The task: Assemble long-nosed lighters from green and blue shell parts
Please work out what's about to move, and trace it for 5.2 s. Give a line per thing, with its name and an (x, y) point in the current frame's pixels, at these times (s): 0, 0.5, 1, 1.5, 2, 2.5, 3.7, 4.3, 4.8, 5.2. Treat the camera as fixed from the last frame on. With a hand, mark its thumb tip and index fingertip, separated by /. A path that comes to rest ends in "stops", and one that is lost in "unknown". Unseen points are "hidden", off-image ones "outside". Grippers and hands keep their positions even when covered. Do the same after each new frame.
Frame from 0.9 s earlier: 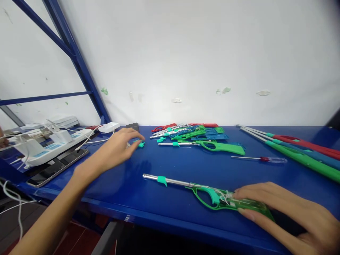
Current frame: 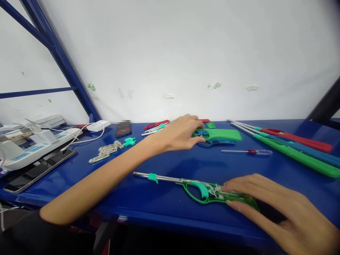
green lighter shell cover: (218, 135) (206, 178) (215, 188) (221, 191) stops
green long-nosed lighter body with metal nozzle: (203, 191) (205, 192) (205, 197) (206, 198) (203, 199) (202, 196) (205, 194) stops
left hand: (203, 140)/(201, 132) (182, 183)/(186, 171) (186, 193)/(191, 180) (193, 194)/(197, 183) (193, 195)/(198, 184) (198, 199)/(199, 191) (202, 202)/(205, 182) (198, 198)/(200, 180) (189, 189)/(199, 185) (195, 194)/(199, 184)
right hand: (231, 201)/(220, 192) (228, 200)/(225, 197) (232, 196)/(228, 173) (230, 201)/(223, 179) (231, 204)/(223, 186) (234, 208)/(225, 190) (237, 205)/(229, 188) (239, 201)/(230, 188) (240, 204)/(230, 186) (240, 206)/(231, 188)

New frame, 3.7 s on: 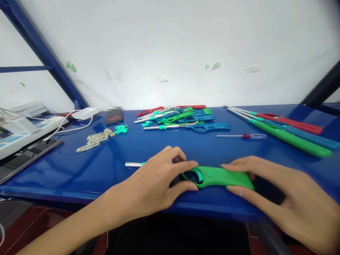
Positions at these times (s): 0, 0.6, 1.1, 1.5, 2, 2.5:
left hand: (196, 186)/(199, 167) (192, 182)/(195, 165) (183, 174)/(193, 170) (189, 178)/(194, 169) (193, 177)/(196, 169) (196, 180)/(198, 173)

